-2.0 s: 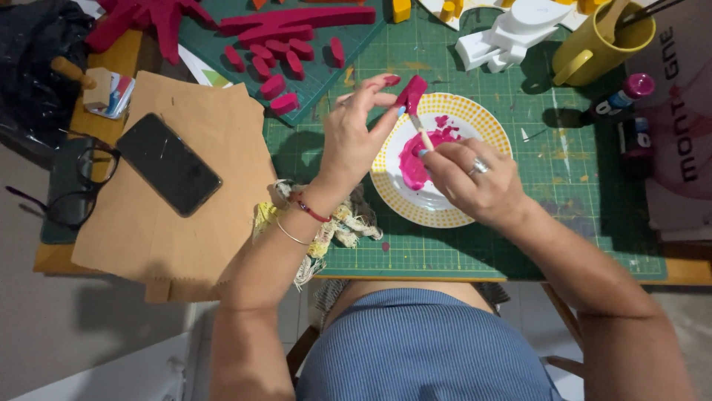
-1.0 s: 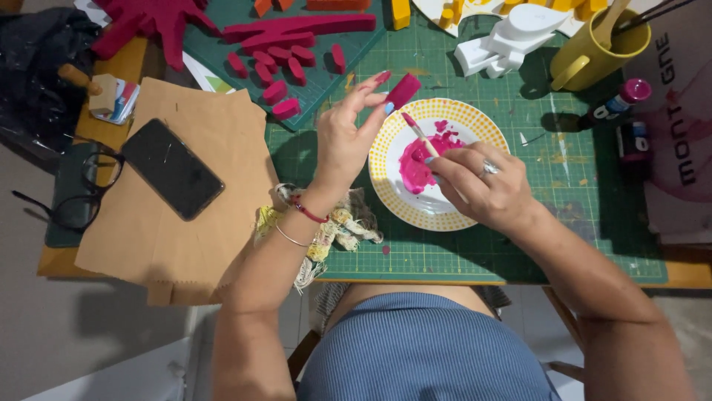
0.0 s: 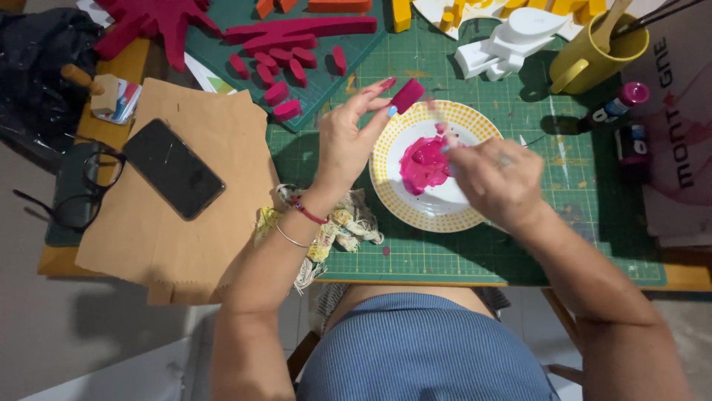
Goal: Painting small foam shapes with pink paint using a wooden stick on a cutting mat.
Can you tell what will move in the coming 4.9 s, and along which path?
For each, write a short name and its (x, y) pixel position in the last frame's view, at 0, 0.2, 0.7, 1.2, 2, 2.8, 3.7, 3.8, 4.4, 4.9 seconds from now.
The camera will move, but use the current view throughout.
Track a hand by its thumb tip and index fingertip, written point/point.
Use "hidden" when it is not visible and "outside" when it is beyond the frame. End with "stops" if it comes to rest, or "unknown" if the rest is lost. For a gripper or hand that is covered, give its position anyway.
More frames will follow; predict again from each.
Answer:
wooden-handled paintbrush: (448, 139) (480, 104) (462, 113) (436, 126) (494, 117) (489, 123) (484, 150) (496, 139) (500, 143) (503, 123)
small pink foam oval: (407, 96) (423, 107) (442, 128) (445, 151) (406, 116) (405, 119) (417, 136) (416, 137) (419, 143) (411, 128)
left hand: (392, 111)/(387, 92) (403, 121)/(401, 102) (423, 138)/(429, 109) (436, 169)/(443, 125) (411, 143)/(402, 89) (417, 145)/(404, 97) (409, 154)/(413, 120) (409, 155)/(414, 120) (410, 157)/(420, 125) (408, 152)/(412, 114)
right hand: (459, 156)/(448, 149) (478, 116)/(471, 106) (461, 130)/(460, 119) (462, 141)/(456, 138) (530, 121)/(512, 116) (514, 130)/(502, 124) (507, 152)/(486, 156) (514, 143)/(494, 147) (521, 137)/(502, 147) (516, 116)/(503, 129)

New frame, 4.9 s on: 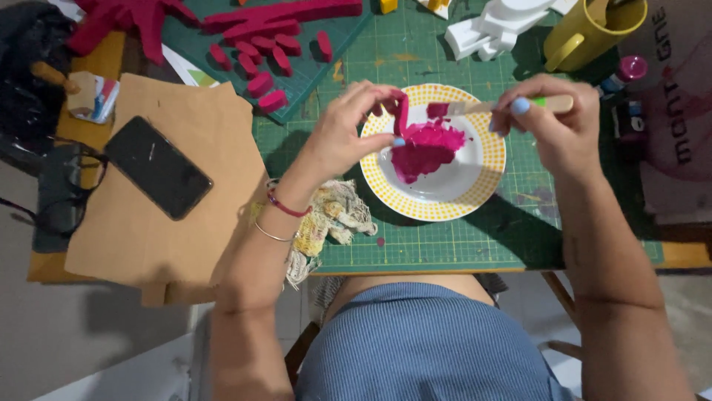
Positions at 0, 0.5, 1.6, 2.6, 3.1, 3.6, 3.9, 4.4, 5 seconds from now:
wooden-handled paintbrush: (496, 107) (446, 141) (474, 126) (491, 124) (459, 138) (457, 143) (470, 128) (458, 131) (454, 135)
left hand: (398, 141)/(402, 101) (385, 126)/(391, 93) (398, 136)/(393, 92) stops
right hand: (509, 99)/(496, 113) (452, 140)/(448, 137) (485, 126)/(470, 133) (509, 123)/(491, 130) (464, 151)/(453, 149) (465, 153)/(453, 151) (483, 140)/(465, 124) (456, 144)/(453, 134) (456, 149)/(455, 141)

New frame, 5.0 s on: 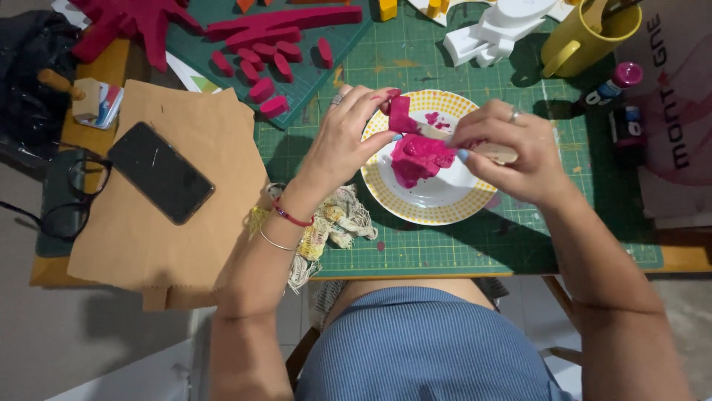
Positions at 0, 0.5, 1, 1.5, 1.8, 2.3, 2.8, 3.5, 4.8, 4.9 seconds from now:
wooden-handled paintbrush: (454, 139) (457, 142) (463, 140) (488, 135) (494, 134) (471, 137) (463, 139) (464, 145) (445, 147) (442, 148)
left hand: (397, 136)/(391, 95) (398, 143)/(396, 104) (395, 143)/(397, 108) (401, 143)/(396, 101) (392, 132)/(391, 91) (396, 139)/(388, 93) (394, 136)/(385, 92) (395, 126)/(392, 97) (394, 114)/(395, 103) (394, 115)/(396, 104)
right hand: (456, 153)/(455, 144) (457, 154)/(453, 147) (461, 155)/(457, 146) (485, 142)/(479, 138) (498, 136)/(491, 137) (474, 150)/(465, 136) (465, 152)/(457, 140) (466, 163)/(458, 149) (451, 165)/(443, 155) (448, 164)/(439, 154)

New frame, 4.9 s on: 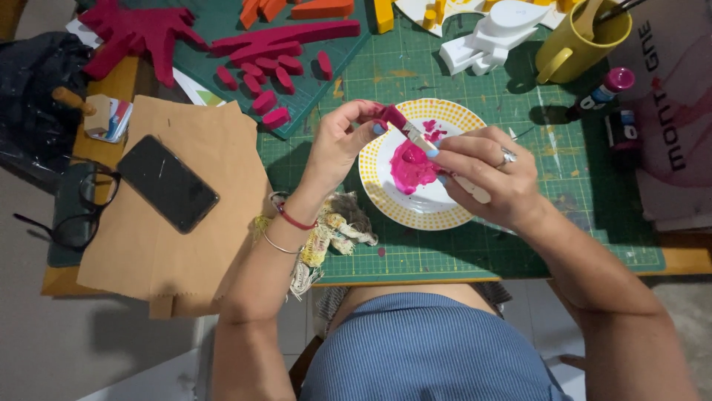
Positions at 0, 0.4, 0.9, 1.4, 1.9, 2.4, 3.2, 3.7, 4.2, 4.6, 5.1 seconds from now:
wooden-handled paintbrush: (436, 154) (452, 159) (459, 152) (433, 163) (472, 141) (460, 135) (431, 123) (343, 67) (332, 71) (328, 80) (327, 85)
small pink foam oval: (385, 115) (376, 110) (363, 112) (384, 122) (377, 111) (389, 119) (278, 73) (299, 77) (297, 82) (298, 91) (302, 95)
left hand: (390, 123)/(392, 112) (369, 116)/(382, 111) (342, 120)/(372, 106) (389, 143)/(386, 106) (381, 140)/(373, 100) (392, 144)/(384, 93) (283, 84)/(264, 58) (301, 93)/(288, 64) (304, 96)/(285, 77) (304, 100)/(285, 88) (306, 104)/(288, 81)
right hand: (442, 169)/(433, 159) (455, 173)/(446, 162) (463, 170)/(455, 158) (440, 173)/(429, 170) (475, 160)/(465, 146) (461, 154)/(459, 136) (435, 125)/(427, 118) (346, 68)/(336, 65) (335, 71)/(324, 70) (333, 78)/(322, 79) (329, 83)/(320, 86)

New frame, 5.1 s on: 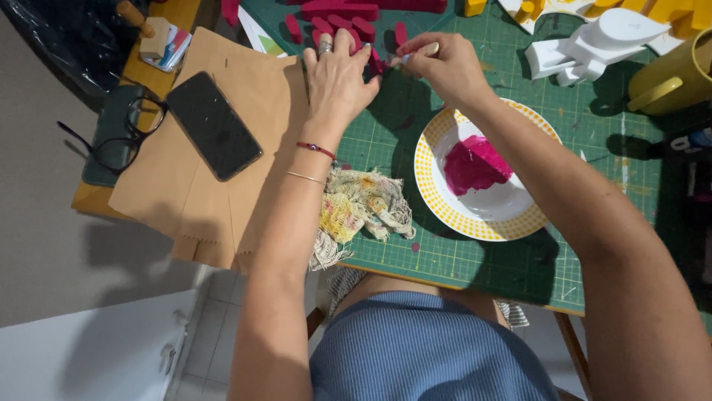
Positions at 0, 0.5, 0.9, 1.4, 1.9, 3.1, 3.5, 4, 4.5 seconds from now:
wooden-handled paintbrush: (408, 58) (407, 58) (398, 55) (397, 57) (399, 49) (400, 43) (417, 32) (492, 34) (535, 45)
left hand: (377, 74)/(365, 45) (370, 71)/(365, 44) (365, 65)/(364, 52) (358, 64)/(364, 61) (354, 67)/(363, 64) (352, 62)/(357, 59) (330, 51)/(331, 37) (301, 33)/(302, 22) (334, 28)/(337, 13)
right hand: (412, 56)/(400, 58) (400, 58)/(396, 59) (392, 54)/(389, 57) (392, 55)/(388, 58) (391, 48)/(391, 52) (394, 41)/(390, 47) (414, 33)/(406, 33) (495, 36)/(482, 30) (542, 46)/(528, 40)

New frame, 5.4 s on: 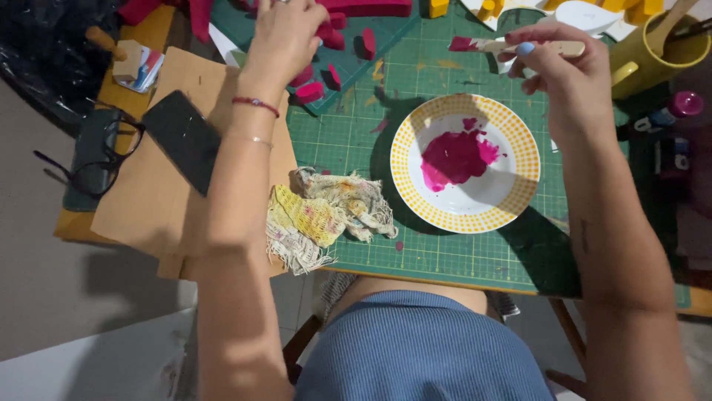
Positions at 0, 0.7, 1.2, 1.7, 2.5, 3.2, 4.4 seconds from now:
wooden-handled paintbrush: (514, 47) (488, 141) (526, 128) (517, 129) (517, 129) (521, 135) (540, 126)
small pink foam oval: hidden (430, 100) (439, 104) (453, 114) stops
left hand: (318, 35)/(322, 20) (428, 109)/(425, 87) (428, 111)/(428, 96) (437, 121)/(445, 103) stops
right hand: (521, 47)/(509, 44) (500, 136)/(488, 134) (536, 120)/(522, 124) (535, 124)/(520, 125) (532, 128)/(523, 128) (534, 134)/(523, 135) (555, 119)/(538, 123)

